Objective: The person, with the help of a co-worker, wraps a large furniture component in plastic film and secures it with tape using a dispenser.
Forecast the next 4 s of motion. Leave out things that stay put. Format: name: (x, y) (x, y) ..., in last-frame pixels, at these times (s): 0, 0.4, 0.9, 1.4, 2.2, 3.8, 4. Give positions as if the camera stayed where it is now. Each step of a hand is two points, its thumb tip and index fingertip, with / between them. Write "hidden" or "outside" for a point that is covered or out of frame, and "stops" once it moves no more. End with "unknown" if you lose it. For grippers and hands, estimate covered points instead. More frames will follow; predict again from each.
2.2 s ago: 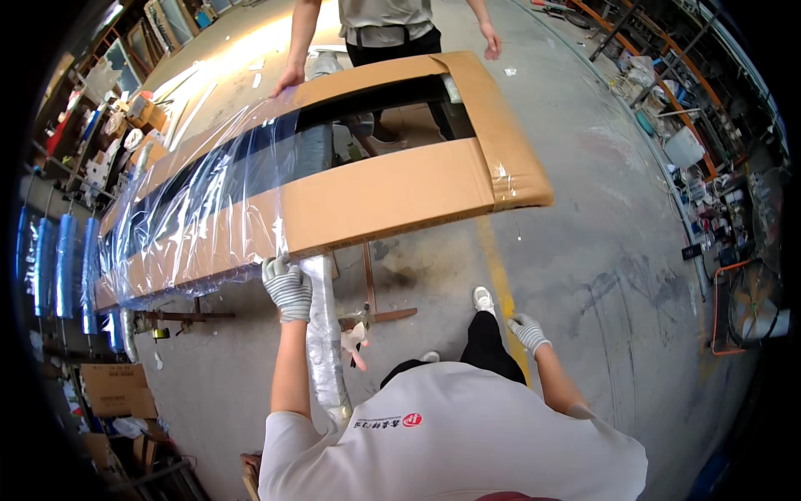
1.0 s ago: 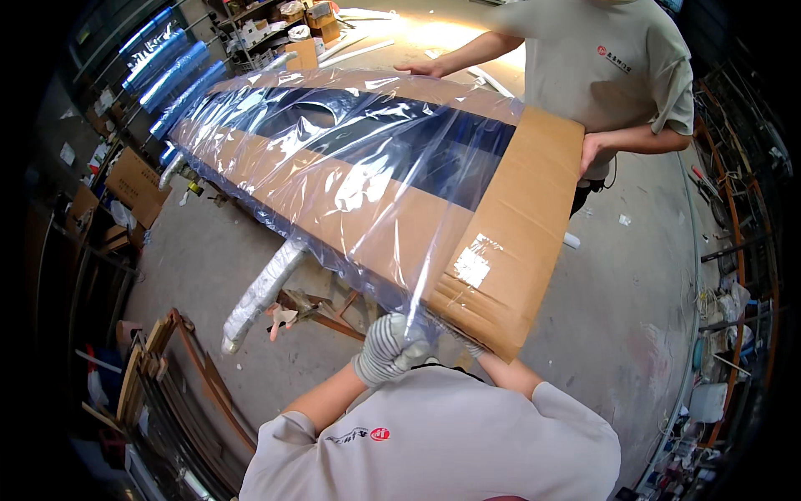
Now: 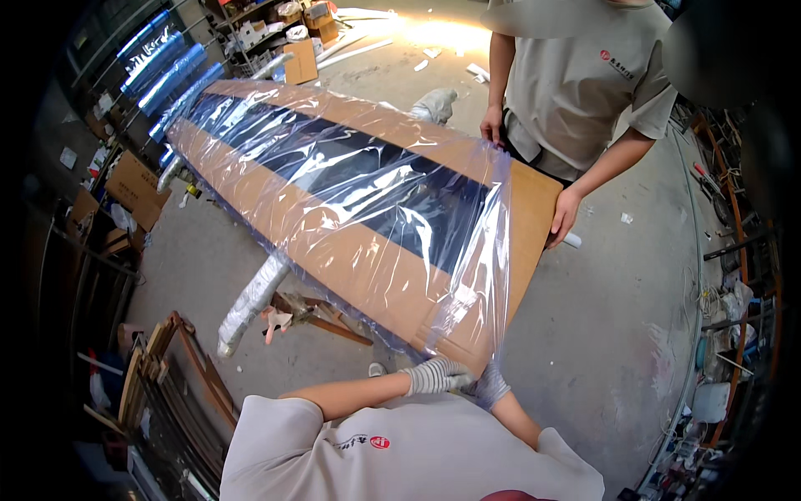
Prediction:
cardboard-covered glass door panel: hidden (318, 142) (318, 142) (318, 142) (318, 142) (318, 142) (172, 102)
clear plastic film sleeve: (338, 175) (318, 142) (318, 142) (318, 142) (318, 142) (197, 116) (192, 111)
left hand: (468, 381)/(469, 381) (389, 380)/(392, 380) (242, 406)/(248, 406) (193, 342)/(199, 340) (155, 315)/(158, 319) (172, 142)/(174, 144) (177, 121)/(182, 131)

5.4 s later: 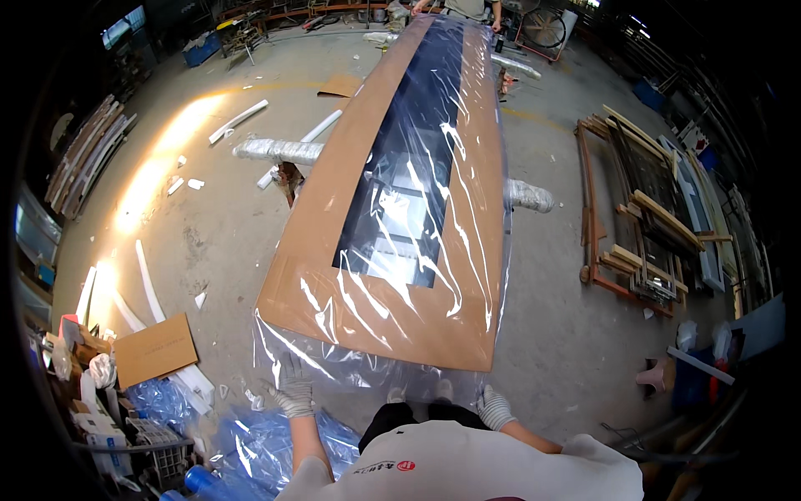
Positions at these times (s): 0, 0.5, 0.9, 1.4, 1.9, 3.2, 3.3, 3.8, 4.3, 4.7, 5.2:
clear plastic film sleeve: (411, 157) (395, 153) (378, 247) (380, 247) (419, 182) (416, 138) (408, 140) (382, 240) (385, 234) (399, 225) (399, 232)
black tape dispenser with yellow roll: (484, 231) (484, 231) (484, 231) (484, 231) (484, 231) (590, 205) (589, 210) (443, 376) (407, 408) (445, 429) (453, 413)
left hand: (275, 374)/(287, 356) (263, 371)/(266, 373) (376, 378)/(390, 376) (380, 359)/(386, 367) (354, 357)/(355, 364) (345, 372)/(345, 376) (349, 368)/(349, 373) (374, 364)/(381, 362) (368, 354)/(380, 354) (423, 384)/(427, 382) (431, 372)/(439, 368)
right hand: (479, 397)/(484, 391) (441, 352)/(449, 322) (414, 362)/(404, 323) (409, 362)/(391, 347) (490, 355)/(485, 350) (586, 233)/(582, 222) (613, 253)/(594, 223) (448, 379)/(432, 385) (405, 404)/(400, 410) (450, 416)/(439, 421) (449, 420)/(441, 422)

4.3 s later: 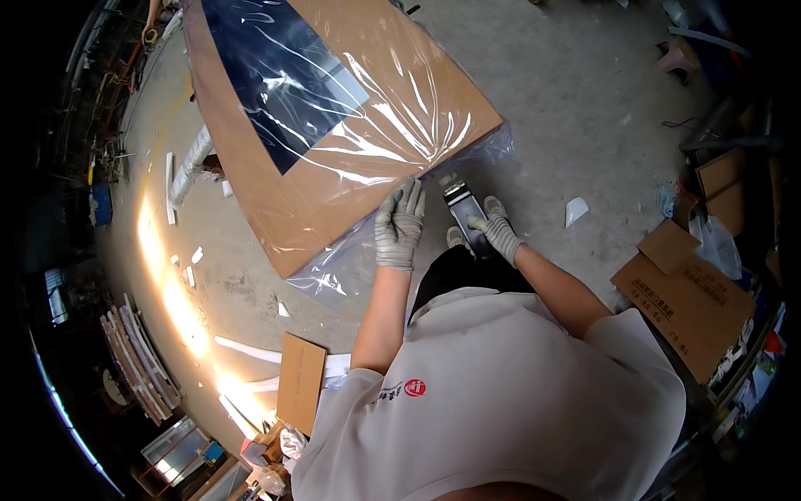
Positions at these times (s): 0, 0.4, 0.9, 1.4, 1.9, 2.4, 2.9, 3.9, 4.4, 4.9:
clear plastic film sleeve: (300, 94) (303, 76) (307, 80) (330, 130) (328, 124) (312, 135) (276, 122) (235, 104) (261, 135) (285, 125)
black tape dispenser with yellow roll: (469, 217) (525, 212) (511, 192) (481, 181) (465, 241) (438, 274) (404, 270) (339, 147) stops
left hand: (387, 198)/(398, 188) (463, 181)/(469, 177) (459, 164)/(465, 154) (390, 233)/(416, 212) (329, 252)/(335, 256) (317, 257)/(320, 255) (318, 308)/(334, 301) (344, 276)/(342, 269) (329, 263)/(333, 249) (341, 251)/(341, 246)
right hand: (467, 215)/(469, 225) (522, 195)/(516, 208) (518, 197)/(514, 206) (465, 168)/(477, 166) (467, 233)/(468, 242) (428, 263)/(435, 272) (401, 267)/(415, 264) (319, 271)/(333, 253) (326, 254)/(335, 262) (364, 263)/(336, 252)

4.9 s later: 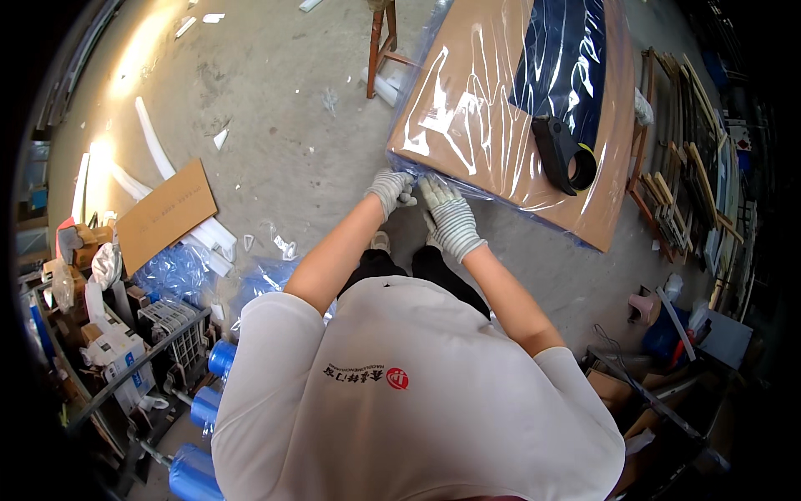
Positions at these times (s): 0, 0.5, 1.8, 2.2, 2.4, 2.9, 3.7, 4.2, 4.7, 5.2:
clear plastic film sleeve: (538, 81) (538, 90) (528, 112) (528, 112) (528, 112) (531, 116) (564, 62) stops
black tape dispenser with yellow roll: (563, 155) (563, 155) (404, 202) (399, 240) (407, 241) (461, 230) (611, 222) (633, 227) (540, 137) (475, 84)
left hand: (412, 178)/(411, 174) (412, 166)/(409, 169) (387, 157)/(377, 159) (391, 199)/(395, 209) (396, 209)/(398, 210) (398, 88)/(403, 91) (597, 236)/(585, 215) (647, 205)/(632, 207) (498, 105)/(508, 112) (393, 136)/(390, 144)
right hand: (431, 212)/(429, 180) (509, 171)/(525, 151) (409, 188)/(407, 198) (395, 258)/(399, 256) (402, 258)/(409, 253) (457, 258)/(481, 253) (610, 228)/(609, 234) (638, 236)/(628, 233) (566, 148)/(550, 147) (488, 82)/(489, 87)

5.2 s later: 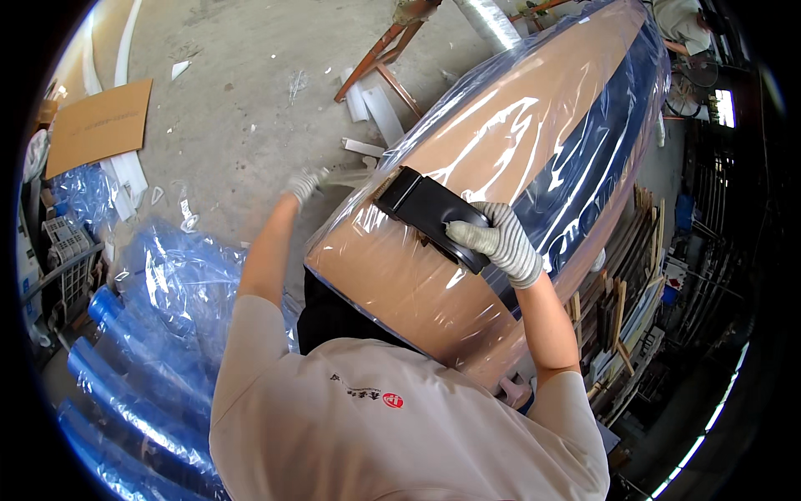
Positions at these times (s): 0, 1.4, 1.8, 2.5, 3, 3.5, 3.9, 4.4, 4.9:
cardboard-covered glass door panel: (588, 157) (588, 157) (588, 157) (588, 157) (620, 251) (666, 248) (670, 234) (648, 183) (662, 216)
clear plastic film sleeve: (582, 157) (582, 157) (582, 157) (582, 157) (600, 218) (653, 218) (658, 210) (638, 169) (645, 189)
black tape dispenser with yellow roll: (434, 217) hidden (318, 112) (548, 334) (550, 377) (497, 339) (555, 286) (554, 244) (554, 250)
left hand: (328, 176)/(321, 180) (405, 278)/(396, 282) (307, 80)/(293, 94) (380, 236)/(376, 202) (498, 360)/(515, 341) (498, 354)/(497, 343) (504, 350)/(511, 336) (476, 345)/(485, 334) (502, 347)/(510, 334)
right hand: (449, 231)/(449, 225) (501, 342)/(497, 341) (541, 330)/(542, 323) (447, 230)/(441, 237) (511, 361)/(511, 360) (458, 321)/(452, 322) (526, 263)/(518, 265) (526, 222)/(521, 224) (461, 287)/(452, 285)

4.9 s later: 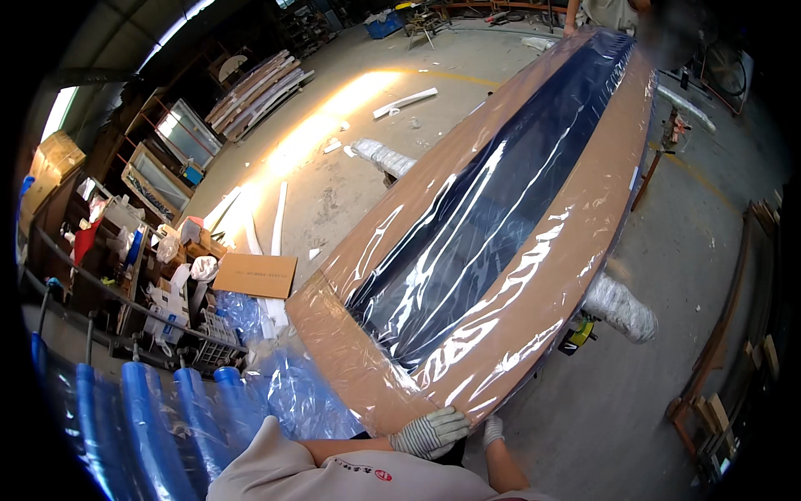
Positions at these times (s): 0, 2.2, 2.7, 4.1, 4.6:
cardboard-covered glass door panel: (513, 175) (506, 170) (505, 176) (480, 143) (382, 139)
clear plastic film sleeve: (513, 175) (506, 170) (505, 176) (480, 143) (382, 139)
left hand: (454, 442)/(468, 429) (317, 276)/(316, 280) (321, 277)/(319, 281) (337, 297)/(349, 321) (297, 285)/(314, 302)
right hand: (489, 407)/(483, 407) (422, 432)/(445, 423) (429, 439)/(446, 429) (532, 411)/(518, 398) unknown

